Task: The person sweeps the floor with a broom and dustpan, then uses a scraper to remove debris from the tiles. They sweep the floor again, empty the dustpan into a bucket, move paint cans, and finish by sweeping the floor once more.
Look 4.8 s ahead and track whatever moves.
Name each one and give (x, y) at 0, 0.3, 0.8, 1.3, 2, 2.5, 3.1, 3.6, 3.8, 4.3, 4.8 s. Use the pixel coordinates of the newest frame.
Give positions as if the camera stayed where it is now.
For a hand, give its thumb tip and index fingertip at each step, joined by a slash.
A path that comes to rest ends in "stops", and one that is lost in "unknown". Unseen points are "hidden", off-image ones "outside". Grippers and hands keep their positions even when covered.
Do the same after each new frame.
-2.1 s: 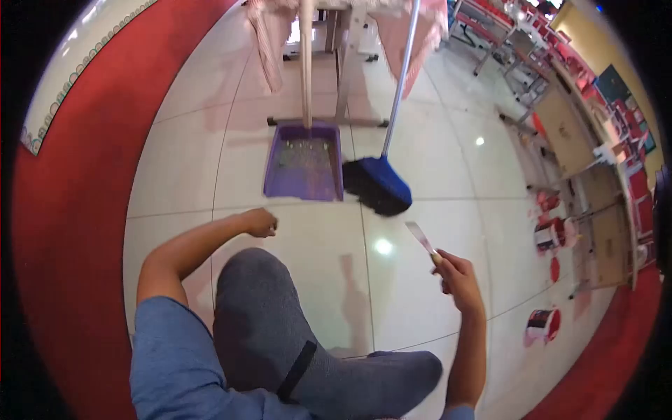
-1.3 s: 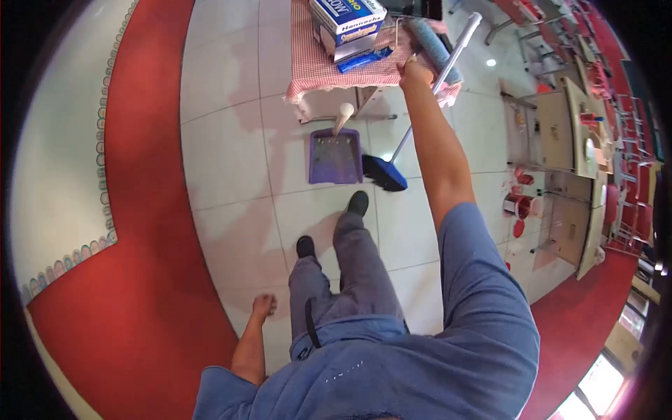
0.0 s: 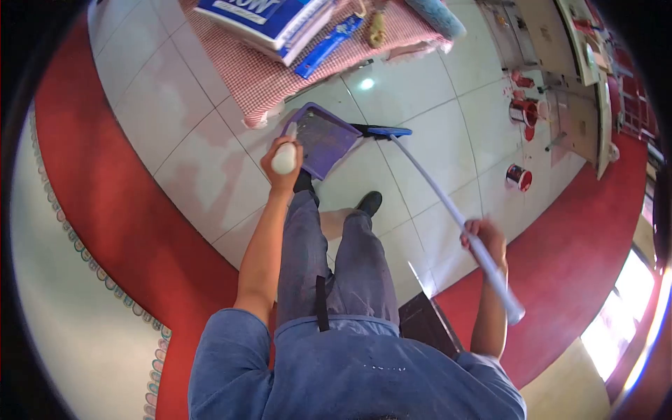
blue broom with long handle: (441, 194) (422, 224) (418, 207) (459, 220) (460, 262) (449, 264) (470, 296) (451, 282) (448, 275) (461, 269) (451, 264)
purple dustpan with white handle: (315, 136) (297, 166) (298, 198) (331, 194) (339, 180) (370, 170) (391, 182) (389, 181) (388, 180) (386, 171) (381, 167)
left hand: (298, 144)/(292, 141) (278, 197)/(275, 197) (308, 274)/(303, 275) (343, 266)/(334, 266) (375, 233)/(366, 236) (425, 204)/(420, 203) (452, 211)/(449, 208) (449, 212)/(450, 210) (449, 210)/(449, 209) (444, 200)/(443, 199) (438, 193)/(432, 192)
right hand: (490, 220)/(473, 229) (426, 274)/(428, 262) (424, 247)/(427, 235) (458, 259)/(462, 247) (454, 308)/(458, 299) (442, 292)/(443, 288) (461, 312)/(463, 310) (447, 286)/(445, 285) (445, 281)/(443, 279) (460, 293)/(456, 287) (451, 273)/(449, 267)

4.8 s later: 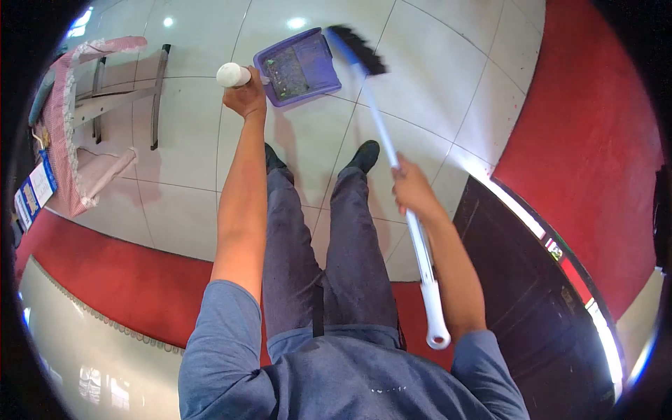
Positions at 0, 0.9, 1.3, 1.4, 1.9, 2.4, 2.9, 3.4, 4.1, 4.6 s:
blue broom with long handle: (390, 149) (343, 172) (370, 173) (372, 148) (271, 253) (319, 179) (292, 243) (345, 218) (382, 224) (270, 289)
purple dustpan with white handle: (288, 71) (259, 97) (244, 132) (245, 132) (239, 133) (225, 149) (222, 150) (220, 168) (231, 215) (225, 223)
left hand: (252, 67)/(247, 73) (216, 120)/(217, 127) (198, 177)/(201, 178) (198, 183)/(201, 185) (195, 192)/(196, 191) (179, 208)/(180, 209) (173, 218)/(173, 220) (187, 241)/(185, 243) (210, 295)/(210, 295) (212, 293)/(212, 295)
right hand: (394, 171)/(395, 155) (365, 198)/(361, 176) (402, 228)/(401, 199) (388, 188)/(393, 163) (303, 290)/(304, 270) (326, 204)/(329, 187) (322, 285)/(325, 265) (351, 238)/(349, 231) (388, 246)/(384, 228) (290, 307)/(288, 295)

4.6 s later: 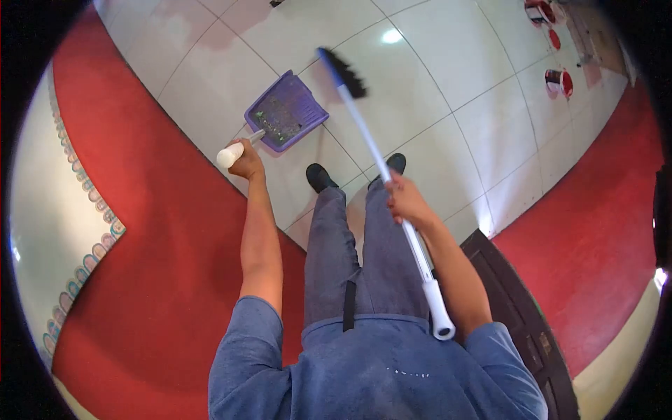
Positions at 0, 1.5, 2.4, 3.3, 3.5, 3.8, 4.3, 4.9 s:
blue broom with long handle: (376, 152) hidden hidden hidden outside outside outside outside
purple dustpan with white handle: (278, 118) outside (288, 15) (291, 24) stops
left hand: (243, 140)/(240, 142) outside outside (371, 50)/(361, 47) (416, 63)/(409, 70) (424, 3)/(424, 10) unknown

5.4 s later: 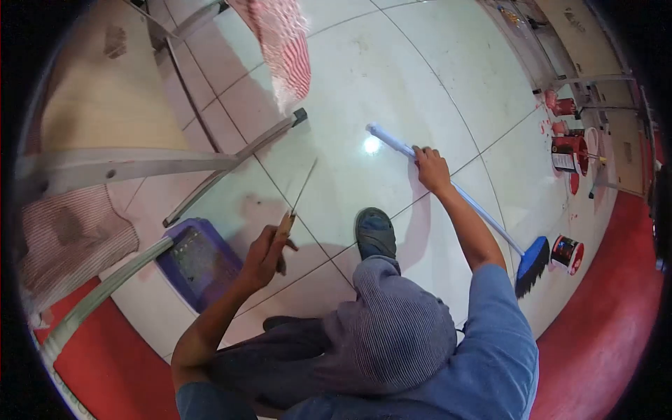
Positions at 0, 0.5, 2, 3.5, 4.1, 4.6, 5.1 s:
metal scraper with wooden handle: (291, 215) (330, 178) (384, 162) (322, 176) (302, 172) (323, 172) (311, 143)
blue broom with long handle: (467, 198) (483, 213) (494, 167) stops
left hand: (281, 231)/(284, 235) (335, 192)/(334, 192) (384, 157)/(395, 162) (317, 166)/(326, 171) (297, 163)/(307, 170) (320, 162)/(328, 168) (312, 139)/(323, 146)
right hand: (419, 160)/(418, 145) (450, 188)/(450, 184) (392, 173)/(391, 165) (335, 193)/(331, 183) (313, 185)/(312, 180) (327, 183)/(329, 177) (326, 159)/(323, 150)

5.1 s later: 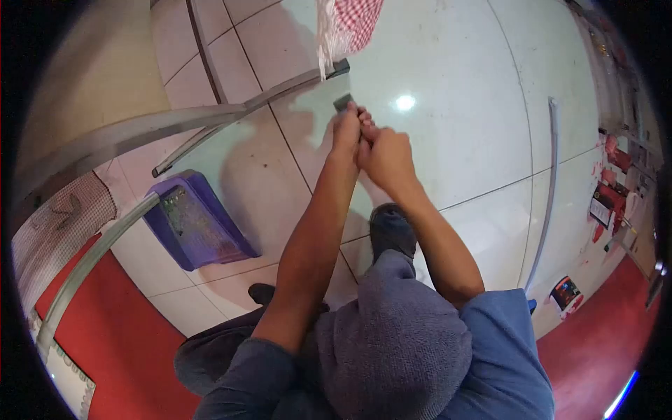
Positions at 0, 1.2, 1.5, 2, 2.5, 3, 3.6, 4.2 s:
metal scraper with wooden handle: (348, 108) (308, 148) (317, 171) (317, 189) (311, 141) (347, 146) (360, 126) (378, 120)
left hand: (350, 103)/(363, 117) (307, 140)/(321, 156) (317, 166)/(329, 178) (318, 178)/(332, 188) (314, 131)/(327, 144) (350, 127)/(360, 141) (364, 123)/(370, 134) (385, 115)/(392, 128)
right hand: (365, 140)/(363, 126) (322, 177)/(321, 152) (330, 200)/(327, 176) (333, 220)/(331, 201) (321, 168)/(325, 161) (355, 170)/(360, 170) (367, 158)/(368, 152) (391, 149)/(389, 142)

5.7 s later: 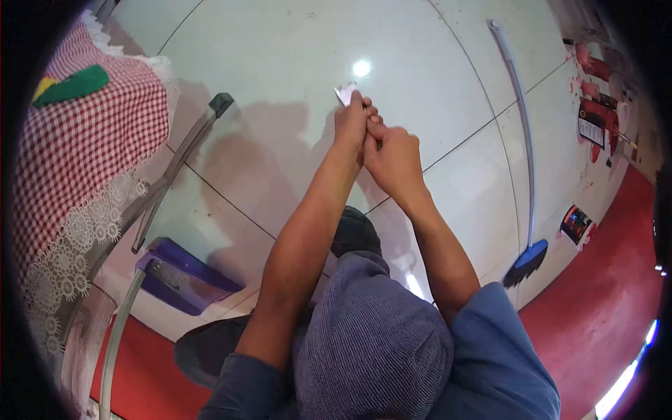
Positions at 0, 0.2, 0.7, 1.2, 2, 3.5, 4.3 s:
metal scraper with wooden handle: (350, 100) (370, 167) (366, 197) (370, 178) (379, 202) (309, 137) (313, 91)
left hand: (359, 101)/(371, 117) (377, 161)/(387, 178) (373, 186)/(382, 201) (375, 167)/(384, 183) (384, 191)/(392, 206) (310, 126)/(323, 141) (321, 84)/(333, 98)
right hand: (371, 131)/(368, 130) (390, 204)/(387, 194) (381, 231)/(378, 221) (385, 224)/(384, 220) (393, 235)/(391, 224) (327, 170)/(327, 168) (334, 123)/(330, 118)

